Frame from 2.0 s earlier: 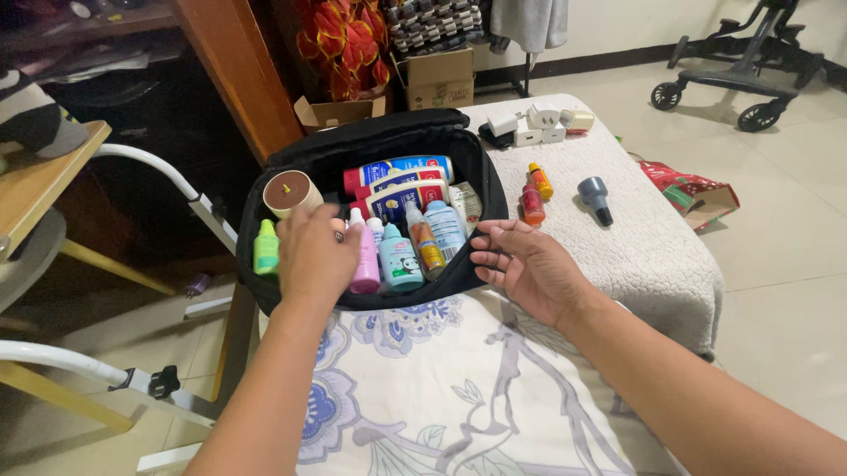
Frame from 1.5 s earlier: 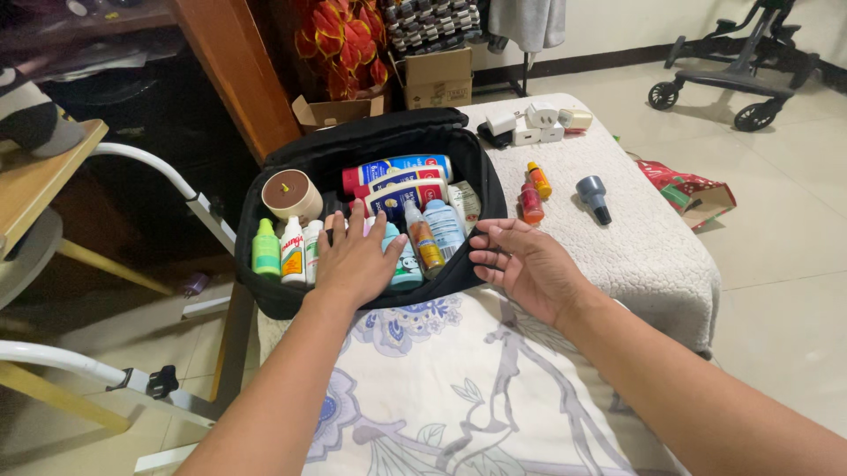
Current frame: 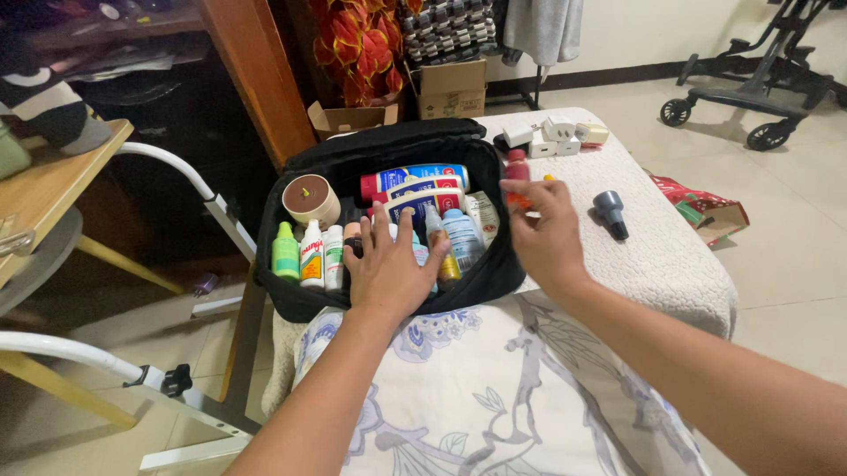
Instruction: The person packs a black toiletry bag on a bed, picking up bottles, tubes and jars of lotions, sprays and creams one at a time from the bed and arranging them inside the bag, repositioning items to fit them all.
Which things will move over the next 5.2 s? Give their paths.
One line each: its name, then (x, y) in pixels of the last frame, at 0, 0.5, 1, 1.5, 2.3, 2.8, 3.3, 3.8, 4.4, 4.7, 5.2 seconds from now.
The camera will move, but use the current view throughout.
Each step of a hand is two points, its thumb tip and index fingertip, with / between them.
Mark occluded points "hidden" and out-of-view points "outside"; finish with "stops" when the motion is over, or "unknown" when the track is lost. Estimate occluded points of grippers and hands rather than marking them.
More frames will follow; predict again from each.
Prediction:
small red bottle: (516, 178) (482, 199) (479, 199) (413, 182) hidden hidden (356, 208) stops
small orange bottle with yellow cap: (549, 178) (549, 178) (549, 178) (549, 178) (549, 178) (549, 178) (549, 178) (550, 189) (554, 194) (470, 146) (398, 210)
left hand: (445, 244)/(402, 212) (383, 237)/(374, 253) (391, 191)/(389, 200) (428, 174)/(413, 160) (374, 202)/(363, 189) (359, 203)/(361, 194) (388, 229)/(368, 210) (385, 229)/(363, 213) (375, 224)/(361, 217) (362, 215)/(355, 208) (378, 228)/(378, 203)
right hand: (516, 210)/(505, 186) (479, 250)/(466, 206) (477, 257)/(464, 213) (469, 264)/(458, 210) (473, 253)/(468, 207) (477, 250)/(475, 207) (511, 229)/(516, 209) (542, 218)/(552, 196) (549, 200)/(545, 189) (484, 177)/(471, 155) (425, 220)/(406, 206)

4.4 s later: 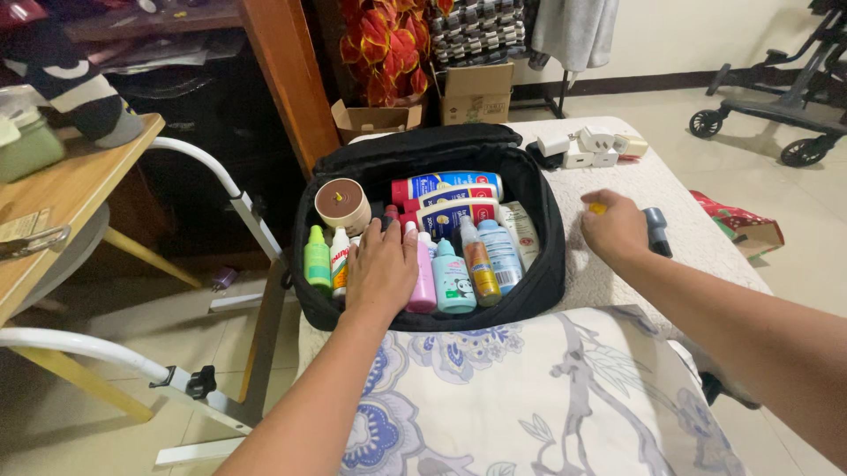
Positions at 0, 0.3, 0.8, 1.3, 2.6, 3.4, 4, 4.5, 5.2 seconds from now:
small orange bottle with yellow cap: (597, 208) (523, 158) (451, 223) (372, 188) (379, 225) stops
blue-gray bottle with dark cap: (656, 230) (656, 230) (656, 230) (656, 230) (656, 230) (653, 227) (552, 193) (447, 210) (386, 193)
left hand: (414, 233)/(396, 225) (403, 224)/(394, 216) (422, 239)/(424, 213) (360, 175)/(363, 162) (368, 200)/(362, 181) (437, 264)/(437, 242) (452, 264)/(451, 226) (422, 226)/(443, 192) (366, 188)/(393, 181)
right hand: (590, 213)/(586, 201) (532, 190)/(520, 166) (472, 233)/(453, 218) (531, 261)/(521, 224) (550, 247)/(556, 220) (635, 257)/(648, 238) (568, 218)/(559, 212) (503, 258)/(493, 248) (563, 240)/(558, 221)

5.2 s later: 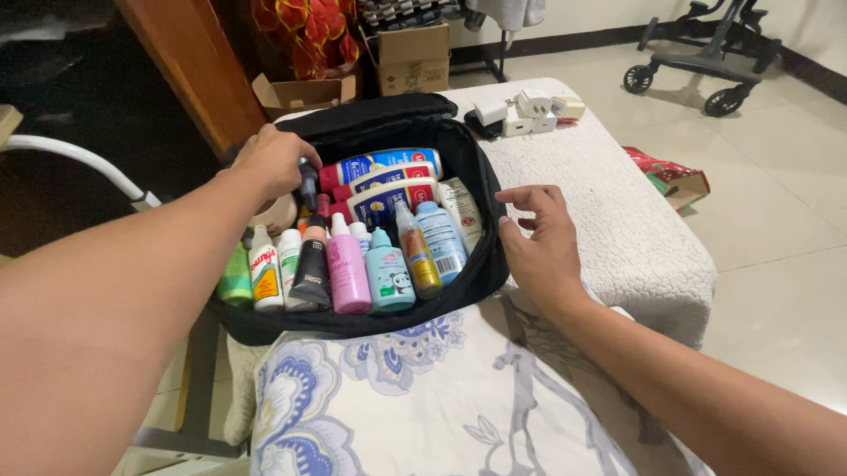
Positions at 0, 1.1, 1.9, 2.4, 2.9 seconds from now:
left hand: (286, 177)/(318, 166) (323, 177)/(309, 156) (374, 276)/(318, 249) (359, 219)/(318, 211) (374, 235)/(333, 209)

